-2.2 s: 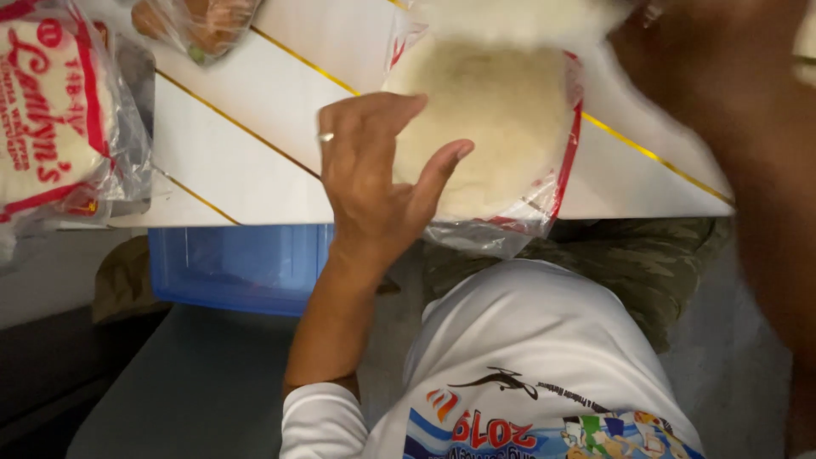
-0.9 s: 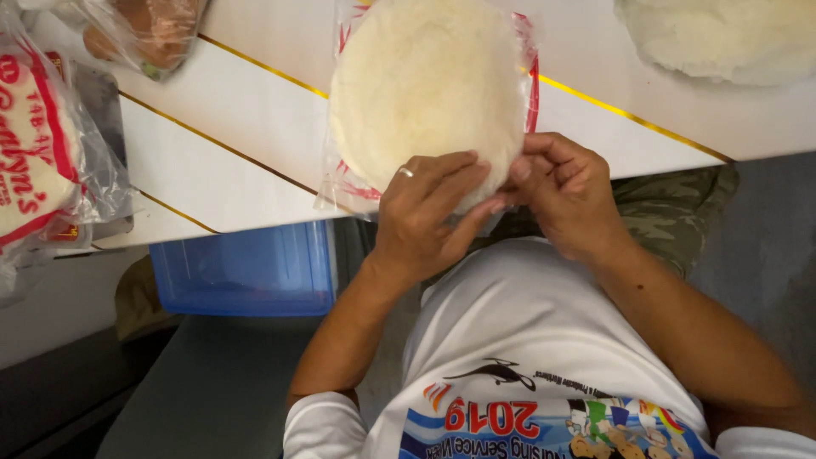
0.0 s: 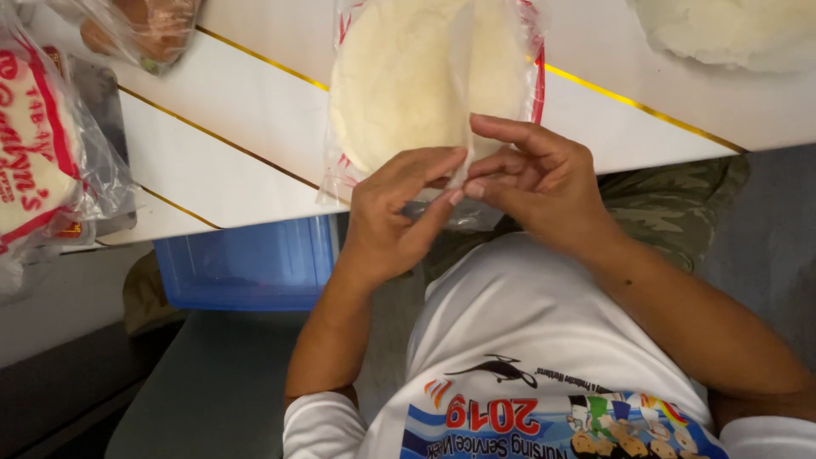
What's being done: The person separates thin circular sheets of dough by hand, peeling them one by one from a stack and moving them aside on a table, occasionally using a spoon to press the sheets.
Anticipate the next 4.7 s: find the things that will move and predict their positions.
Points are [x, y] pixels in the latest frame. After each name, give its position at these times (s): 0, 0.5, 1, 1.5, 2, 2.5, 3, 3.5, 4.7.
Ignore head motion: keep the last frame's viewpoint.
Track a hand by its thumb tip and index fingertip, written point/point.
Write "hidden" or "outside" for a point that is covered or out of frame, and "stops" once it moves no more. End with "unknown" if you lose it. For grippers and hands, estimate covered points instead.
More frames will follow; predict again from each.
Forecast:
thin round dough sheet: [418, 89] [423, 85] [432, 83] [428, 84] [428, 86] [427, 87] [431, 87] [435, 85] [439, 81]
left hand: [459, 192]/[462, 155] [446, 176]/[450, 152] [470, 165]/[468, 134] [482, 169]/[477, 132] [487, 169]/[480, 124] [488, 170]/[480, 124] [485, 168]/[473, 119] [493, 168]/[482, 120] [502, 184]/[492, 124]
right hand: [473, 191]/[479, 127] [470, 186]/[479, 133] [476, 186]/[492, 134] [489, 177]/[500, 146] [500, 167]/[505, 164] [495, 175]/[500, 166] [501, 165]/[501, 165] [501, 170]/[503, 167] [519, 144]/[521, 147]

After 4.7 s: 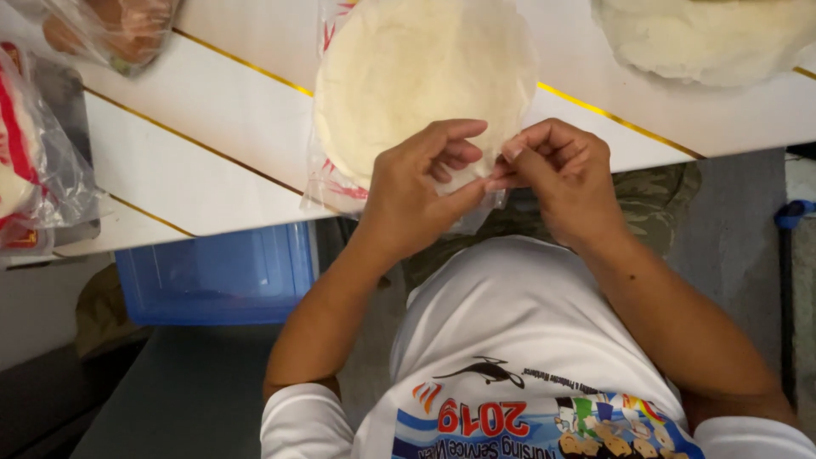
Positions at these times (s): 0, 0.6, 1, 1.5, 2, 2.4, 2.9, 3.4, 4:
left hand: [489, 186]/[479, 128] [490, 166]/[479, 116] [481, 158]/[473, 118] [473, 149]/[474, 108] [482, 159]/[475, 123] [469, 151]/[461, 118] [475, 158]/[474, 116] [478, 132]/[482, 93] [492, 159]/[481, 108]
right hand: [504, 148]/[505, 151] [504, 140]/[504, 144] [502, 143]/[504, 138] [487, 155]/[499, 135] [489, 157]/[506, 140] [494, 156]/[517, 138] [499, 150]/[514, 115] [488, 144]/[515, 107] [491, 128]/[510, 116]

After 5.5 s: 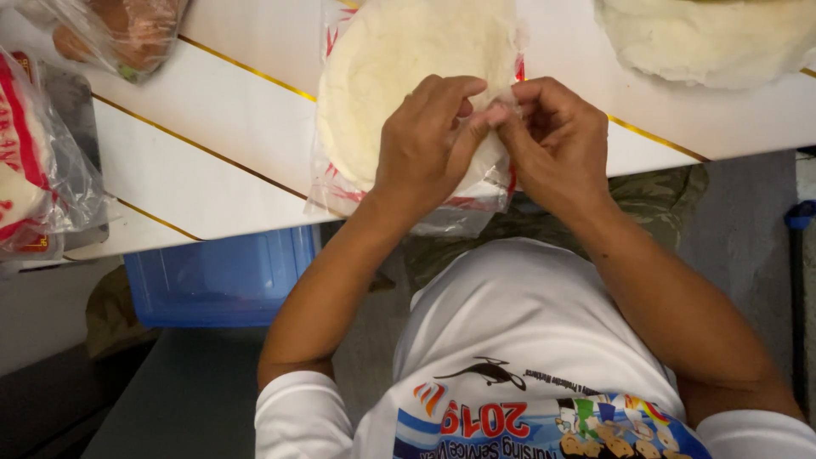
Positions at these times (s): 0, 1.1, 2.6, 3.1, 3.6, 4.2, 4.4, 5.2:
left hand: [495, 111]/[480, 92] [474, 96]/[469, 98] [477, 98]/[480, 83] [464, 105]/[476, 85] [484, 89]/[477, 103] [484, 99]/[474, 81] [465, 102]/[477, 90] [481, 88]/[474, 91]
right hand: [492, 107]/[499, 108] [505, 88]/[506, 98] [505, 90]/[500, 98] [525, 84]/[520, 90] [514, 76]/[515, 97] [505, 88]/[504, 106] [514, 85]/[514, 99] [513, 71]/[510, 81]

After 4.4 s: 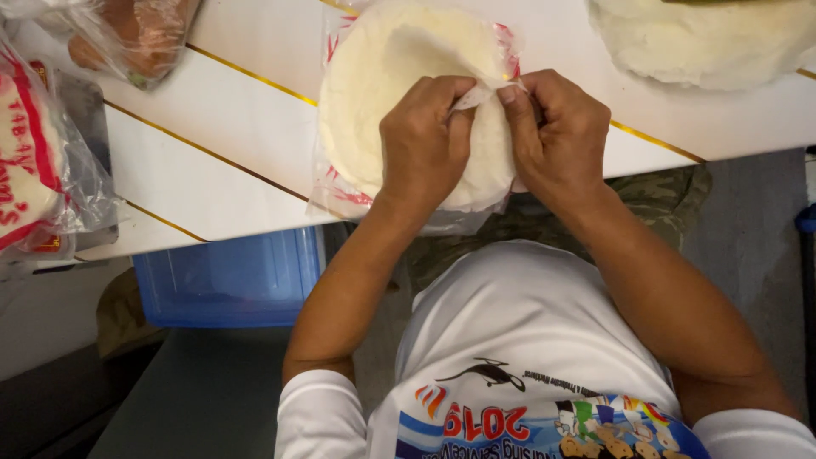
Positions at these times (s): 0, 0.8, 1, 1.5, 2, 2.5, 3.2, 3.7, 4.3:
thin round dough sheet: [423, 82] [428, 77] [442, 74] [450, 88] [449, 92] [450, 95] [443, 102] [439, 97] [439, 95]
left hand: [463, 103]/[474, 91] [478, 89]/[471, 93] [470, 80]/[466, 83] [467, 123]/[454, 111] [454, 124]/[441, 112] [464, 153]/[442, 123] [422, 165]/[415, 114] [445, 141]/[428, 105] [424, 86]/[419, 117]
right hand: [510, 86]/[511, 100] [509, 73]/[507, 82] [497, 85]/[497, 90] [480, 124]/[487, 103] [475, 142]/[487, 109] [477, 147]/[489, 106] [469, 168]/[480, 103] [471, 141]/[479, 104] [470, 109]/[489, 129]

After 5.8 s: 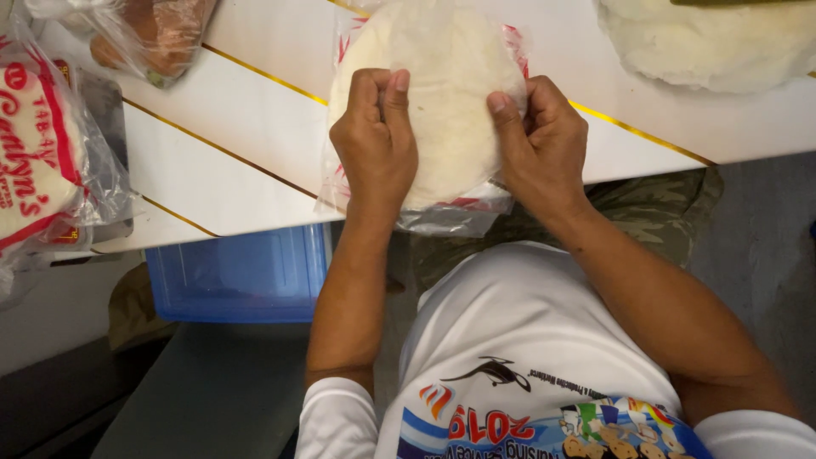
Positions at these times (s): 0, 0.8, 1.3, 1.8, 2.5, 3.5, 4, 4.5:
left hand: [398, 77]/[398, 93] [424, 77]/[409, 111] [416, 78]/[399, 107] [406, 78]/[395, 106] [395, 71]/[388, 98] [413, 84]/[401, 117] [402, 75]/[380, 115] [397, 70]/[370, 116]
right hand: [497, 94]/[513, 124] [479, 80]/[495, 103] [495, 74]/[508, 103] [499, 74]/[516, 107] [506, 64]/[521, 96] [502, 84]/[503, 84] [508, 77]/[512, 86] [506, 75]/[515, 80]

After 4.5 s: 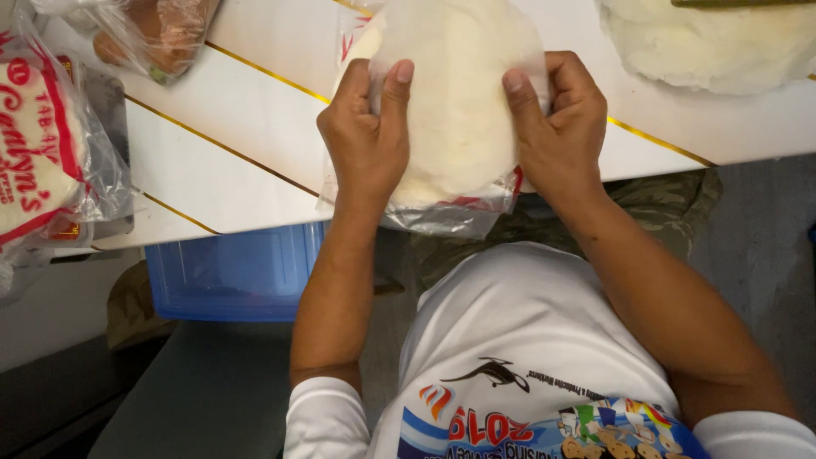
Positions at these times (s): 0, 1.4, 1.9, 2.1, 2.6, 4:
thin round dough sheet: [456, 84] [454, 72] [452, 76] [452, 76] [459, 90] [489, 95]
left hand: [401, 67]/[373, 112] [398, 64]/[376, 116] [394, 65]/[370, 116] [395, 67]/[366, 116] [419, 86]/[402, 99] [437, 56]/[436, 70]
right hand: [509, 74]/[518, 79] [536, 51]/[530, 60] [543, 52]/[539, 58] [542, 56]/[541, 58] [539, 88]/[547, 88] [537, 33]/[541, 59]

